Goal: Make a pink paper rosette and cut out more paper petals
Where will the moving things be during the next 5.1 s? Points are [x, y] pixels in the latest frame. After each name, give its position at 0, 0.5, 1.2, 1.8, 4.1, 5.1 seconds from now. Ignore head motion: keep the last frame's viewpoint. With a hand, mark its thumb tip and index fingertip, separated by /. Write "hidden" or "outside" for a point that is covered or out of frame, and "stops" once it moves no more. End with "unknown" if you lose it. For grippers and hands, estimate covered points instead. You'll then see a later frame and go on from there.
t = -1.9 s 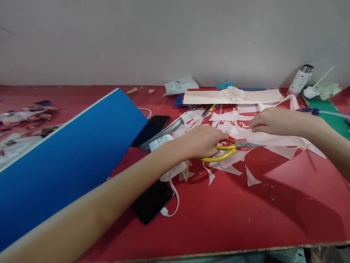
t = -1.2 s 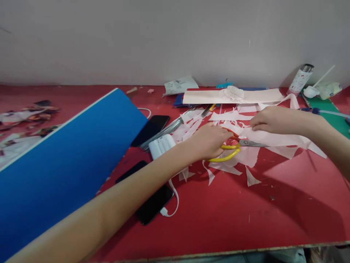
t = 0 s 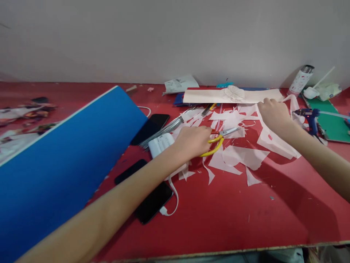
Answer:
scissors with yellow and red handles: [220, 136] [205, 127] [205, 124] [213, 127] [223, 143] [226, 147]
pink paper petal piece: [246, 157] [231, 156] [232, 158] [237, 143] hidden [250, 128]
left hand: [211, 141]/[208, 138] [203, 132]/[193, 133] [199, 136]/[200, 129] [227, 141]/[225, 140] [222, 149]/[218, 141] [214, 150]/[220, 143]
right hand: [266, 109]/[261, 111] [240, 163]/[240, 159] [247, 162]/[243, 162] [250, 136]/[252, 140] unknown

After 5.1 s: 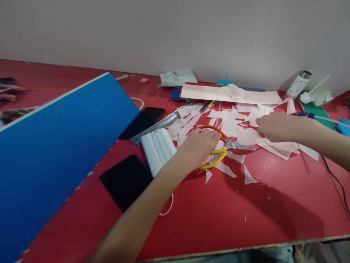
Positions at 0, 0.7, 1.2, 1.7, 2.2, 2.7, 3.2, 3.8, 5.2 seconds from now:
scissors with yellow and red handles: [225, 145] [226, 146] [220, 145] [217, 128] [222, 131] stops
pink paper petal piece: [254, 127] [253, 127] [252, 122] [266, 105] [275, 94] [270, 97] [270, 98] [265, 103] [268, 101]
left hand: [213, 148]/[219, 141] [212, 146]/[219, 143] [211, 149]/[212, 144] [210, 137]/[214, 129] [221, 143]/[222, 139] [220, 142]/[223, 134] [218, 142]/[221, 137] [221, 147]/[225, 135] [220, 143]/[221, 139]
right hand: [268, 132]/[268, 138] [269, 130]/[266, 136] [259, 128]/[269, 127] [266, 111]/[267, 117] [272, 99]/[263, 99] [266, 102]/[266, 109] [267, 101]/[268, 106] [263, 106]/[263, 108] [264, 104]/[264, 109]

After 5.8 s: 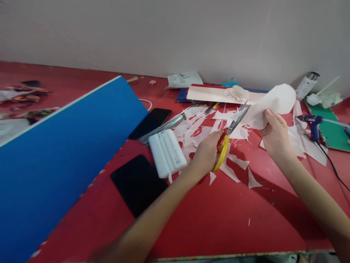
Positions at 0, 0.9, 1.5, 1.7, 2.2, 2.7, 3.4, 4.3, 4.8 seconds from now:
pink paper petal piece: [270, 106] [275, 103] [271, 103] [271, 103] [271, 104] [268, 105] [266, 105] [262, 107] [263, 107]
left hand: [224, 145]/[227, 141] [222, 145]/[227, 135] [222, 145]/[228, 137] [222, 145]/[228, 139] [225, 145]/[228, 138] [226, 146]/[228, 142] [225, 146]/[227, 144] [224, 146]/[223, 148] [225, 144]/[222, 148]
right hand: [266, 110]/[268, 120] [268, 109]/[276, 125] [264, 110]/[272, 126] [264, 111]/[272, 126] [265, 111]/[274, 127] [261, 113]/[271, 129] [261, 112]/[271, 128] [256, 116]/[267, 130] [257, 116]/[268, 130]

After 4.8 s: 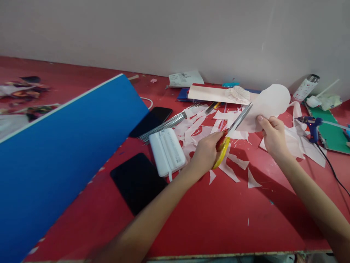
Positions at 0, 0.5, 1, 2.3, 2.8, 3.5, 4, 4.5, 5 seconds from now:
scissors with yellow and red handles: [227, 135] [227, 133] [219, 127] [218, 128] [225, 134] [227, 135] stops
pink paper petal piece: [264, 107] [265, 108] [253, 119] [241, 131] [248, 125] [248, 127] [253, 126] [256, 125] [255, 128]
left hand: [226, 144]/[222, 148] [226, 142]/[223, 145] [221, 140]/[218, 129] [220, 142]/[223, 131] [226, 147]/[228, 134] [222, 146]/[228, 138] [223, 146]/[226, 140] [222, 146]/[225, 141] [223, 145]/[226, 135]
right hand: [257, 117]/[268, 131] [258, 116]/[269, 131] [251, 123]/[263, 131] [242, 130]/[248, 139] [250, 126]/[251, 132] [251, 126]/[254, 133] [254, 125]/[264, 133] [259, 125]/[269, 132] [258, 129]/[268, 135]

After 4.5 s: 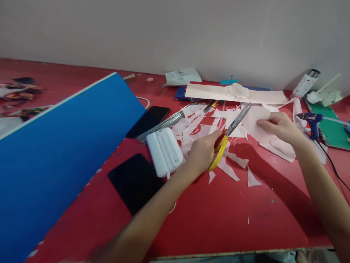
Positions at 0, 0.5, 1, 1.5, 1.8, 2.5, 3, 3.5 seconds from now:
right hand: [258, 123]/[268, 130] [257, 127]/[267, 133] [258, 127]/[269, 132] [265, 124]/[283, 126] [261, 127]/[278, 131] [267, 124]/[280, 130] [264, 127]/[272, 133] [266, 126]/[270, 132]

